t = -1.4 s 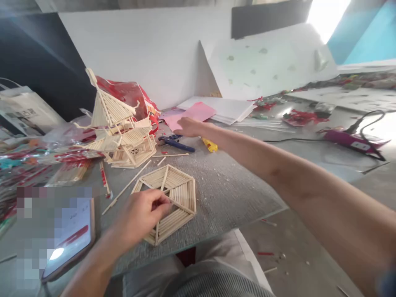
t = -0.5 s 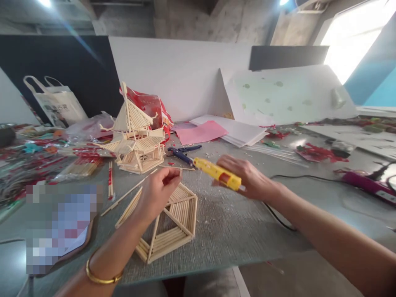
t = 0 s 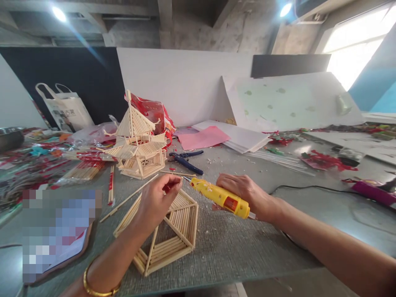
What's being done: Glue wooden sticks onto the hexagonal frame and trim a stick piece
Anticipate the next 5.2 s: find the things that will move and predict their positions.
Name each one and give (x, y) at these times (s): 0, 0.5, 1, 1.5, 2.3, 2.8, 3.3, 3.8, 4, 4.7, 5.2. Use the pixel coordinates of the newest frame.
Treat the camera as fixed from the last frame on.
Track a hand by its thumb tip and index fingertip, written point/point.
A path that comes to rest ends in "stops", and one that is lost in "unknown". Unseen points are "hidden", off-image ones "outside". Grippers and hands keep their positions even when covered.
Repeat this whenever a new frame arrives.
yellow hot glue gun: (222, 197) (219, 198) (218, 198) (214, 210) (213, 210) (217, 174) stops
short wooden stick: (180, 177) (179, 180) (174, 176) (174, 179) (173, 179) (173, 221) (172, 232) hidden hidden hidden hidden
left hand: (181, 185)/(181, 183) (180, 184)/(180, 182) (177, 179)/(176, 178) (171, 176)/(169, 178) (171, 178)/(170, 178) (177, 218)/(175, 215) (167, 231)/(172, 237) (162, 231)/(169, 242) (163, 231)/(169, 240) (162, 231)/(167, 241) (163, 231)/(166, 242)
right hand: (217, 205)/(220, 198) (216, 206)/(221, 202) (218, 201)/(222, 201) (215, 203)/(216, 204) (214, 204)/(218, 206) (219, 179)/(224, 177) (216, 180)/(224, 177) stops

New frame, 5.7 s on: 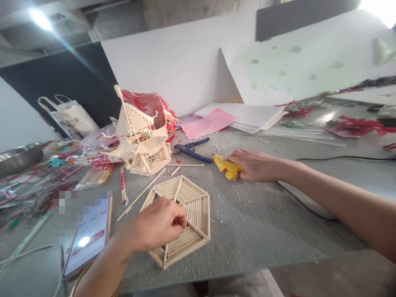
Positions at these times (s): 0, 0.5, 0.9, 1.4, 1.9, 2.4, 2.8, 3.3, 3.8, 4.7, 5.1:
left hand: (176, 227)/(181, 235) (176, 225)/(180, 233) (177, 224)/(179, 233) (178, 224)/(178, 232) (179, 227)/(178, 234) (179, 227)/(180, 233) (179, 225)/(181, 234) (182, 224)/(180, 234) (179, 217)/(180, 225) (175, 228)/(179, 238) (180, 225)/(179, 238)
right hand: (243, 173)/(231, 165) (210, 237)/(213, 230) (203, 242)/(209, 239) (203, 242)/(210, 240) (204, 242)/(211, 241) (204, 239)/(211, 241) (203, 238)/(212, 241) (205, 238)/(211, 241) (204, 241)/(213, 241) (202, 241)/(203, 240) (203, 241)/(205, 242)

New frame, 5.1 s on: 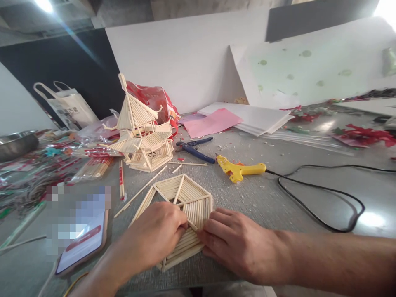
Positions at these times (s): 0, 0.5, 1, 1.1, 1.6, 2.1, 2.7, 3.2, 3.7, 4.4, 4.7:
blue-handled cutters: (194, 149) (194, 149) (194, 149) (194, 149) (194, 149) (194, 149) (194, 149) (194, 149) (198, 145) (207, 135) (207, 146)
short wooden stick: (177, 169) (177, 169) (177, 169) (177, 169) (179, 167) (183, 224) hidden hidden (164, 165) (163, 162) (161, 159)
left hand: (181, 226)/(180, 240) (177, 227)/(179, 242) (179, 209)/(181, 218) (175, 182)/(176, 186) (177, 170)/(177, 171) (176, 227)/(180, 232) (176, 228)/(181, 233) (182, 215)/(185, 219) (163, 163)/(162, 168) (165, 166)/(165, 172) (163, 165)/(164, 165)
right hand: (207, 246)/(208, 246) (207, 245)/(211, 249) (209, 245)/(209, 246) (210, 251)/(207, 243) (215, 228)/(215, 229) (216, 222)/(215, 221) (216, 221)/(215, 223) (221, 190)/(216, 190) unknown

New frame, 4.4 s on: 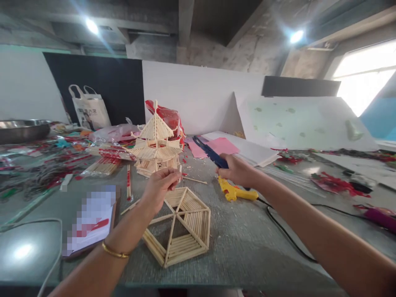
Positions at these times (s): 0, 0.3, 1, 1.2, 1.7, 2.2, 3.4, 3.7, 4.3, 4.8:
blue-handled cutters: (214, 157) (213, 165) (206, 175) (205, 179) (204, 181) stops
left hand: (182, 174)/(180, 179) (181, 173)/(180, 174) (178, 171)/(175, 172) (182, 172)/(177, 173) (184, 174)/(180, 175) stops
right hand: (221, 169)/(218, 165) (213, 178)/(216, 170) (207, 185)/(213, 176) (206, 190)/(211, 182) (205, 194)/(210, 188) (204, 196)/(211, 193) (204, 197)/(211, 198) (205, 198)/(210, 198) (204, 191)/(210, 197) (206, 192)/(213, 195)

